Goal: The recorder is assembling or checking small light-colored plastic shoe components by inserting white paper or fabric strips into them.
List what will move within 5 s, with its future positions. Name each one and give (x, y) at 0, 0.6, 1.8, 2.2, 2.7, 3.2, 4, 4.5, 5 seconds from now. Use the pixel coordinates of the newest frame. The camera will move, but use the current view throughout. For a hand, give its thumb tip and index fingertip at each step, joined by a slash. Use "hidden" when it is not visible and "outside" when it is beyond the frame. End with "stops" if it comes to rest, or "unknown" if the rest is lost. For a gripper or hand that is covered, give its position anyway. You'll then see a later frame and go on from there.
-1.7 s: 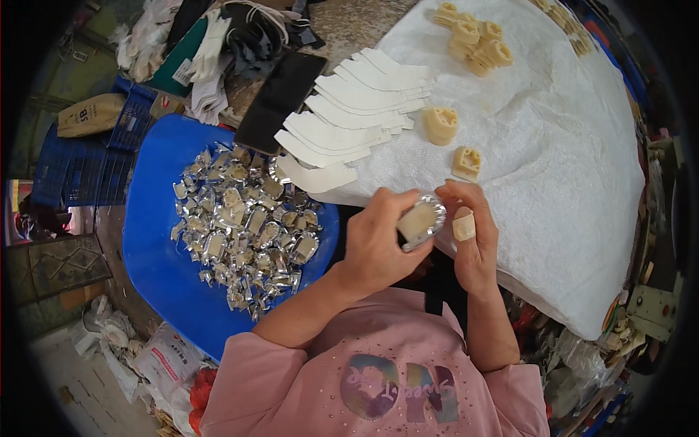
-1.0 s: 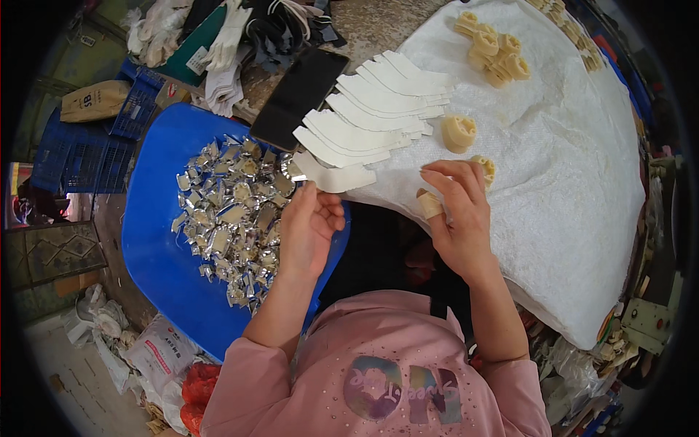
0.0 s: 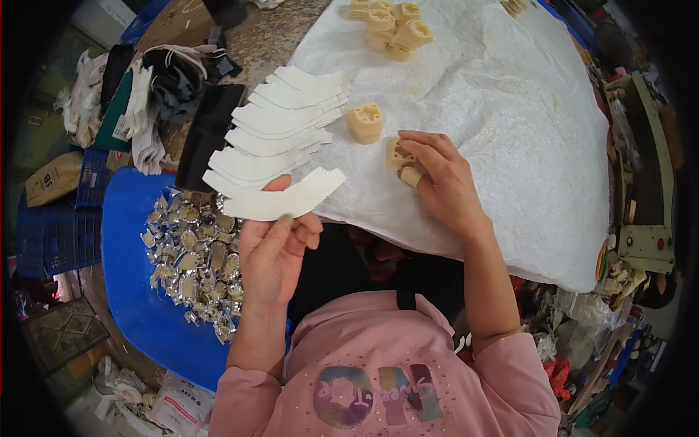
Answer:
cream plastic heel block: (400, 154) (417, 224) (398, 219) (398, 218) (399, 243) (371, 213) (404, 236) (401, 249) (407, 235)
white and silver curved strip: (284, 202) (358, 202) (380, 217) (388, 219) (397, 234) (395, 189) (411, 226) (414, 239) (409, 221)
left hand: (281, 209)/(287, 175) (349, 204)/(372, 187) (366, 223)/(367, 216) (374, 233)/(379, 218) (400, 236)/(387, 239) (358, 224)/(359, 227) (383, 250)/(393, 243) (392, 262)/(391, 267) (398, 241)/(394, 224)
right hand: (426, 173)/(407, 145) (415, 231)/(433, 201) (416, 240)/(410, 224) (410, 231)/(405, 222) (402, 256)/(397, 250) (410, 244)/(413, 227) (418, 243)/(398, 227) (406, 263)/(395, 218) (411, 239)/(402, 218)

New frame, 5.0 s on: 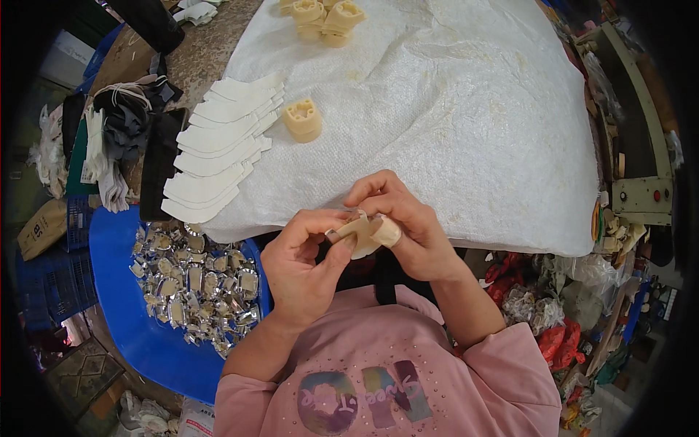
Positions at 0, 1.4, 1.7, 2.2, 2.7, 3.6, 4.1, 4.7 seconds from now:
cream plastic heel block: (355, 234) (348, 248) (364, 268) (344, 245) (339, 227) (350, 236) (348, 233) (308, 227)
white and silver curved strip: (352, 220) (336, 224) (334, 228) (331, 233) (332, 219) (337, 258) (340, 254) (316, 248)
left hand: (350, 240)/(343, 223) (334, 246)/(336, 193) (345, 269)/(349, 200) (328, 237)/(321, 191) (346, 266)/(304, 173) (358, 248)/(341, 215) (369, 236)/(332, 214) (329, 233)/(289, 212)
right hand: (365, 236)/(350, 215) (347, 257)/(344, 218) (347, 243)/(333, 244) (349, 249)/(325, 216) (347, 229)/(348, 197) (361, 211)/(356, 214) (361, 208)/(346, 206) (330, 215)/(314, 199)

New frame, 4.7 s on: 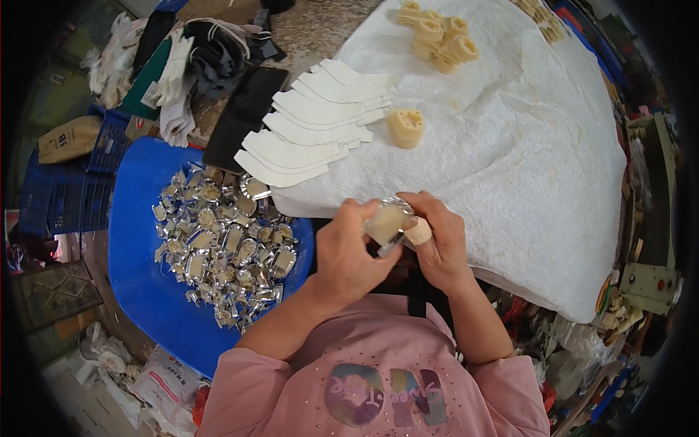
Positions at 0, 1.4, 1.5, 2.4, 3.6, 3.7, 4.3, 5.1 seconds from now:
cream plastic heel block: (406, 125) (406, 125) (406, 125) (406, 125) (464, 162) (461, 163) (450, 241) (440, 238)
white and silver curved strip: hidden hidden hidden (374, 184) (426, 175) (418, 172) (397, 206) (405, 221)
left hand: (399, 235)/(376, 205) (333, 172)/(326, 143) (333, 171)/(323, 140) (372, 193)/(376, 167) (422, 181)/(431, 153) (415, 177)/(426, 152) (385, 205)/(414, 194) (402, 231)/(422, 214)
right hand: (407, 220)/(398, 201) (306, 113)/(288, 104) (310, 114)/(295, 107) (383, 182)/(384, 150) (457, 177)/(462, 143) (461, 180)/(465, 146) (448, 245)/(473, 223) (438, 235)/(462, 225)

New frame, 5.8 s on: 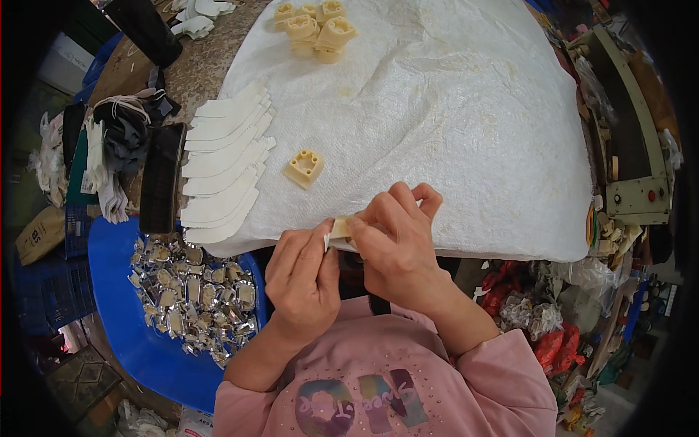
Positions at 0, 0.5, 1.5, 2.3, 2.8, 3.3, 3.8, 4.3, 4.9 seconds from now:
cream plastic heel block: (342, 228) (351, 248) (348, 260) (344, 252) (347, 241) (353, 240) (350, 236) (343, 248) (350, 263)
white and silver curved strip: (328, 239) (343, 242) (363, 236) (358, 248) (352, 233) (348, 230) (323, 238) (333, 234) (342, 250)
left hand: (329, 244)/(327, 221) (343, 243)/(335, 236) (348, 270)/(343, 270) (333, 252)/(323, 258) (342, 247)/(333, 245) (351, 239)/(344, 232) (351, 252)/(348, 250) (330, 246)/(340, 201) (333, 264)/(327, 206)
right hand: (364, 244)/(356, 238) (357, 253)/(350, 246) (388, 239)/(368, 224) (363, 238)/(349, 227) (363, 223)/(349, 198) (361, 240)/(361, 221) (373, 233)/(363, 194) (347, 259)/(338, 227) (339, 256)/(320, 240)

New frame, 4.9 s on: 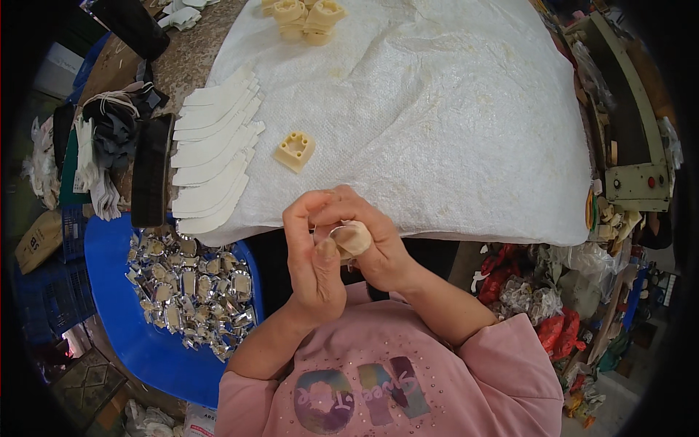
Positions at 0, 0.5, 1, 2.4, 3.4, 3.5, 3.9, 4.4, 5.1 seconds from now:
cream plastic heel block: (345, 245) (327, 225) (339, 224) (327, 229) hidden hidden hidden hidden hidden
white and silver curved strip: (336, 232) (323, 210) (333, 216) (329, 254) hidden hidden hidden hidden hidden
white and silver curved strip: hidden hidden hidden hidden hidden hidden hidden (253, 113) (250, 203)
left hand: (327, 246)/(320, 187) (313, 226)/(304, 176) (349, 248)/(303, 180) (350, 221)/(313, 217) (194, 223)/(182, 205) (218, 206)/(207, 183) (230, 205)/(217, 180) (229, 205)/(223, 176) (250, 209)/(258, 183)
right hand: (333, 239)/(313, 223) (336, 224)/(313, 194) (342, 223)/(341, 202) (345, 208)/(323, 201) (243, 150)/(219, 141) (229, 141)/(210, 132) (204, 159)/(191, 153) (282, 70)/(295, 51) (277, 190)/(254, 165)

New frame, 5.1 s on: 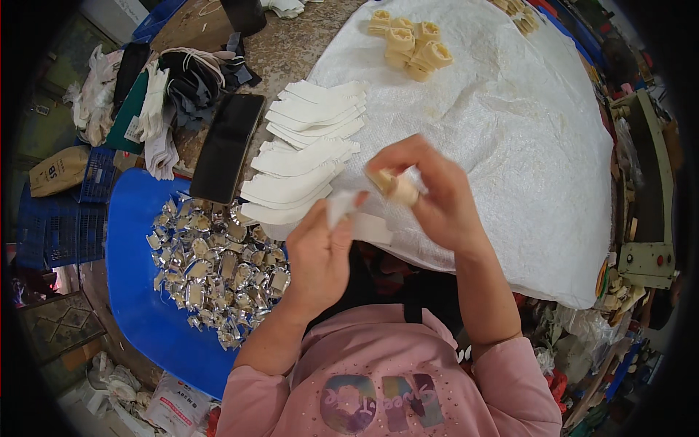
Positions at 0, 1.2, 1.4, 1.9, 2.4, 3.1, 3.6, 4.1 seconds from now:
cream plastic heel block: (383, 179) (417, 256) (415, 256) (411, 241) (403, 231) (405, 259) (393, 238) (413, 259)
white and silver curved strip: (343, 210) (379, 230) (378, 235) (386, 232) (397, 235) (411, 224) (421, 217) (429, 250)
left hand: (347, 216)/(352, 193) (382, 241)/(407, 223) (383, 246)/(406, 229) (371, 241)/(372, 219) (392, 248)/(400, 229) (413, 253)/(407, 251) (390, 245)/(394, 245) (403, 266)/(409, 264)
right hand: (378, 206)/(372, 178) (427, 251)/(447, 240) (427, 251)/(446, 240) (427, 246)/(439, 241) (422, 246)/(420, 240) (413, 270)/(409, 260) (429, 250)/(426, 236) (447, 256)/(427, 246)

